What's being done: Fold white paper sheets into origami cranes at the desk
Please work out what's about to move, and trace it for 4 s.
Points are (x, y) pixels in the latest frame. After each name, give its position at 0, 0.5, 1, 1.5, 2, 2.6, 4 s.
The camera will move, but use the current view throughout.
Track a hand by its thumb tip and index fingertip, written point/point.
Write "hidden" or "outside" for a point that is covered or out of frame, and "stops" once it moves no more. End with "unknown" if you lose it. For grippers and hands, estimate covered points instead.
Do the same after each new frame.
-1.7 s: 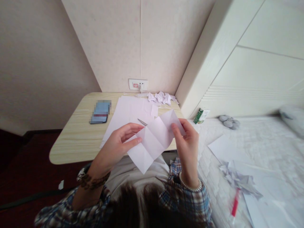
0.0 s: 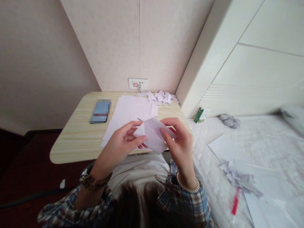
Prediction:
creased white origami paper: (153, 134) (147, 139) (140, 133) (148, 136) (148, 138) (145, 141) (154, 136)
left hand: (150, 138)/(146, 127) (147, 134)/(145, 133) (138, 124)/(144, 125) (147, 136)/(145, 136) (146, 134)/(145, 138) (140, 132)/(139, 138) (123, 126)/(125, 124)
right hand: (161, 129)/(159, 125) (152, 138)/(141, 133) (147, 143)/(140, 138) (154, 131)/(154, 134) (151, 134)/(151, 137) (148, 134)/(148, 138) (164, 131)/(166, 136)

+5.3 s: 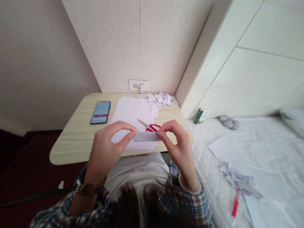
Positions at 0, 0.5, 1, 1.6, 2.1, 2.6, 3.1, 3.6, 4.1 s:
creased white origami paper: (147, 137) (147, 139) (151, 136) (149, 134) (145, 135) (144, 134) (149, 133) (143, 130) (145, 131)
left hand: (135, 131)/(135, 134) (138, 133)/(142, 135) (148, 136)/(149, 128) (150, 135)/(149, 127) (147, 136)/(147, 135) (150, 140)/(143, 125) (142, 129)/(138, 118) (140, 129)/(136, 121) (145, 131)/(142, 123)
right hand: (158, 131)/(159, 135) (156, 133)/(157, 137) (160, 128)/(160, 131) (152, 135)/(158, 119) (157, 131)/(162, 123) (139, 142)/(152, 113) (155, 141)/(157, 113) (150, 135)/(162, 109) (158, 130)/(152, 112)

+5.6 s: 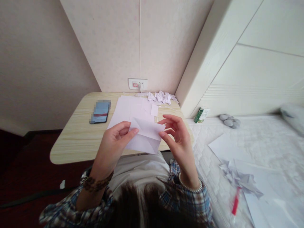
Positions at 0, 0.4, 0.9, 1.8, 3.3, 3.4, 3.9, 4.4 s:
left hand: (142, 130)/(139, 131) (147, 134)/(143, 127) (144, 132)/(138, 124) (140, 130)/(135, 114) (142, 132)/(139, 117) (141, 131)/(137, 116) (141, 130)/(134, 114) (142, 132)/(137, 114)
right hand: (158, 131)/(163, 117) (154, 133)/(156, 121) (156, 131)/(161, 118) (156, 132)/(163, 121) (156, 129)/(155, 131) (158, 128)/(157, 130) (158, 131)/(156, 132) (154, 135)/(151, 135)

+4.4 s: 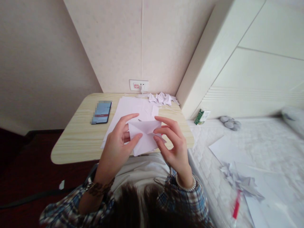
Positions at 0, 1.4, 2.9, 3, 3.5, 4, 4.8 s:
creased white origami paper: (145, 135) (150, 132) (143, 139) (144, 139) (147, 143) (150, 147) (153, 145)
left hand: (143, 133)/(139, 115) (145, 135)/(129, 121) (137, 127)/(134, 126) (137, 128)/(134, 127) (144, 133)/(144, 127) (151, 138)/(150, 134) (149, 133)/(154, 130)
right hand: (155, 136)/(152, 136) (165, 130)/(163, 131) (146, 148)/(149, 132) (148, 151)/(150, 133) (153, 135)/(153, 135) (150, 135)/(160, 130) (154, 134)/(156, 134)

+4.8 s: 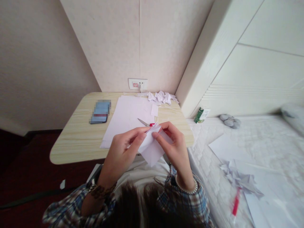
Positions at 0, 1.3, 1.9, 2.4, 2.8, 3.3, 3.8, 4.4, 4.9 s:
creased white origami paper: (152, 144) (148, 140) (150, 124) (145, 126) (151, 125) (147, 124) (148, 124) (149, 130) (151, 137)
left hand: (148, 132)/(153, 129) (137, 128)/(148, 133) (148, 135)/(145, 126) (145, 130)/(131, 122) (148, 134)/(136, 121) (141, 131)/(141, 121) (145, 130)/(136, 121) (145, 136)/(140, 122) (146, 133)/(146, 128)
right hand: (153, 133)/(155, 133) (161, 134)/(156, 132) (160, 131)/(161, 138) (157, 129)/(160, 133) (154, 129)/(160, 131) (159, 129)/(160, 132) (157, 130)/(158, 131) (159, 131)/(165, 120) (152, 135)/(156, 129)

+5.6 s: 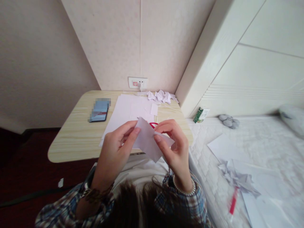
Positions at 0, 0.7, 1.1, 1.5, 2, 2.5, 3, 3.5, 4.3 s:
creased white origami paper: (151, 139) (149, 139) (146, 138) (153, 135) (156, 125) (154, 122) (153, 125) (153, 125) (153, 129)
left hand: (142, 128)/(144, 123) (146, 131)/(144, 123) (142, 129)/(144, 123) (144, 136)/(148, 128) (148, 132)/(150, 134) (146, 129)/(140, 124) (149, 132)/(149, 127) (149, 133)/(138, 123) (145, 129)/(142, 127)
right hand: (155, 135)/(154, 136) (152, 135)/(153, 136) (150, 137)/(150, 138) (166, 135)/(157, 137) (166, 129)/(176, 115) (164, 127)/(165, 132) (155, 129)/(159, 129) (163, 128)/(164, 130) (160, 131)/(162, 124)

